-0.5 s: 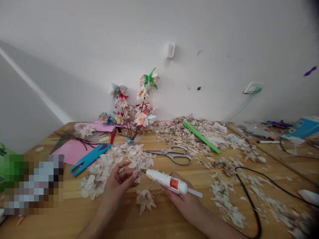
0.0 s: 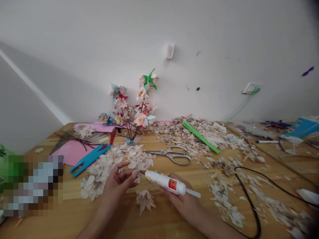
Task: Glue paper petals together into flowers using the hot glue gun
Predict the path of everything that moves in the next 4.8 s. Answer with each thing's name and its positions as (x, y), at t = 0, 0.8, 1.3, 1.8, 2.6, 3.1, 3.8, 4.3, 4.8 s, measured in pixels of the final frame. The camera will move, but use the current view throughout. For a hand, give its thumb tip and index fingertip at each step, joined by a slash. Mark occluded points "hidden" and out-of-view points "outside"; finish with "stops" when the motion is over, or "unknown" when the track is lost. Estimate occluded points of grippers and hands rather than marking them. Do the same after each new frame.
white hot glue gun: (169, 184) (169, 184) (173, 174) (179, 164) stops
pale paper flower with pink center: (145, 200) (145, 200) (145, 200) (145, 200) (147, 191) (155, 185) (159, 184) (158, 185) (160, 183)
small pale paper petal: (138, 171) (138, 172) (137, 171) (132, 170) (128, 171) (132, 173) (134, 173) (137, 176) (141, 179)
left hand: (139, 172)/(130, 164) (138, 172)/(129, 165) (137, 171)/(128, 164) (134, 169)/(125, 163) (132, 169)/(123, 163) (134, 171)/(128, 165) (135, 172)/(128, 165) (138, 175)/(132, 167) (141, 178)/(135, 170)
right hand: (163, 186)/(168, 191) (163, 186)/(169, 191) (168, 177)/(168, 179) (177, 171)/(179, 157) (151, 192)/(146, 174) (156, 187)/(156, 169) (159, 184)/(162, 168) (159, 182)/(162, 170) (160, 183)/(164, 168)

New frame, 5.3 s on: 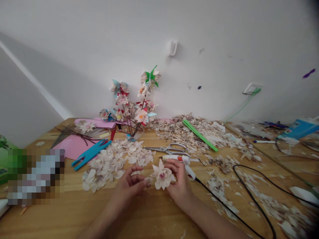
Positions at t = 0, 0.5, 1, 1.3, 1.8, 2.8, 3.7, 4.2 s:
pale paper flower with pink center: (162, 175) (159, 179) (159, 179) (160, 176) (158, 173) stops
left hand: (149, 180)/(142, 170) (151, 181)/(143, 171) (152, 181)/(144, 171) (144, 174)/(142, 168) (143, 176)/(144, 165) (145, 185)/(145, 164) (135, 192)/(144, 169) (132, 182)/(140, 169)
right hand: (161, 176)/(167, 162) (158, 180)/(165, 165) (158, 179)/(164, 166) (159, 178)/(165, 164) (163, 176)/(164, 163) (163, 178)/(159, 162) (163, 178)/(158, 162) (161, 175)/(162, 159)

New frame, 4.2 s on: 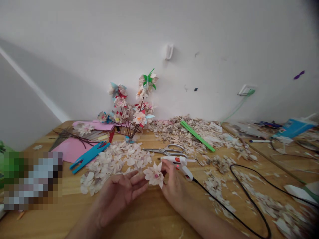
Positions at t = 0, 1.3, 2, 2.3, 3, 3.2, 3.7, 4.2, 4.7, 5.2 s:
pale paper flower with pink center: (155, 175) (149, 196) stops
small pale paper petal: hidden hidden hidden hidden hidden hidden hidden (134, 157) (144, 163) (141, 169)
left hand: (130, 184)/(138, 170) (111, 159)/(107, 154) (121, 182)/(134, 164) (116, 179)/(128, 160) (129, 167)/(135, 154) (131, 163)/(139, 151) (133, 158)/(134, 149) (135, 158)/(133, 152) (140, 166)/(138, 161) (140, 165)/(134, 163)
right hand: (159, 177)/(160, 160) (158, 184)/(153, 165) (161, 178)/(159, 159) (187, 163)/(185, 151) (175, 172)/(172, 164) (174, 170)/(173, 169) (174, 170)/(173, 167) (176, 157)/(182, 141) (146, 165)/(154, 149) (141, 173)/(146, 151)

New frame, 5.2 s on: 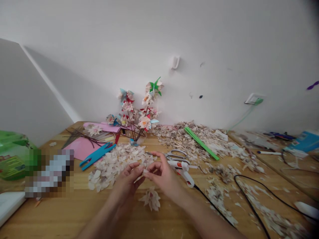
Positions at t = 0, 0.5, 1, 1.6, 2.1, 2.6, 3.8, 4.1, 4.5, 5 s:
white hot glue gun: (179, 166) (179, 166) (179, 166) (179, 166) (181, 171) (180, 181) (179, 185) stops
small pale paper petal: (145, 171) (144, 178) (146, 175) (138, 167) (140, 172) (144, 176) stops
left hand: (144, 167)/(138, 164) (145, 174)/(143, 166) (146, 173)/(142, 169) (136, 167)/(133, 165) (137, 172)/(133, 169) (144, 174)/(137, 171) (144, 174)/(136, 172) (144, 174)/(136, 173) (147, 175)/(139, 172) (147, 175)/(139, 172)
right hand: (144, 174)/(149, 154) (145, 180)/(149, 159) (148, 178)/(152, 157) (194, 171)/(191, 160) (172, 176)/(172, 177) (169, 188)/(176, 193) (168, 190)/(176, 197) (169, 189)/(176, 196) (168, 190)/(177, 196) (169, 188)/(180, 195)

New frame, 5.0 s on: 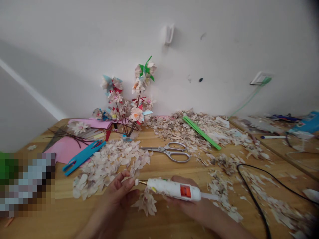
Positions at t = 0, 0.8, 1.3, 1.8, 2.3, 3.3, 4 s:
white hot glue gun: (178, 190) (177, 169) (177, 163) stops
pale paper flower with pink center: (146, 202) (146, 202) (146, 202) (146, 202) (152, 192) (156, 206) (153, 221)
small pale paper petal: (137, 182) (135, 181) (127, 172) (126, 171) (126, 172) (141, 194) (147, 209)
left hand: (138, 179)/(130, 174) (136, 178)/(127, 174) (124, 172)/(121, 169) (123, 172)/(119, 169) (124, 170)/(117, 167) (141, 188)/(134, 177) (139, 211)/(146, 196)
right hand: (164, 194)/(178, 200) (172, 173)/(171, 170) (179, 164)/(184, 151) (160, 196)/(145, 173) (150, 195)/(151, 170) (152, 203)/(151, 180) (157, 205)/(149, 192)

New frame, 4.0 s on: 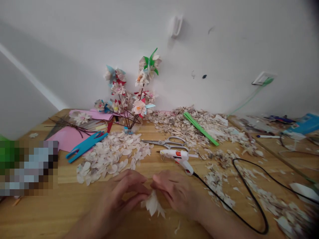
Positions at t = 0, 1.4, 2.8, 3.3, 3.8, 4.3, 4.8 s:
pale paper flower with pink center: (155, 203) (155, 197) (153, 189) (152, 187) (142, 182) (138, 173) (145, 185)
left hand: (141, 194)/(149, 182) (140, 209)/(148, 174) (142, 192)/(140, 156) (132, 196)/(140, 157) (105, 155)/(100, 141) (101, 151)/(94, 141) (110, 156)/(107, 145)
right hand: (158, 191)/(153, 177) (162, 185)/(155, 167) (152, 189)/(157, 170) (152, 185)/(158, 171) (155, 182)/(145, 166) (157, 185)/(146, 164) (159, 184)/(152, 163)

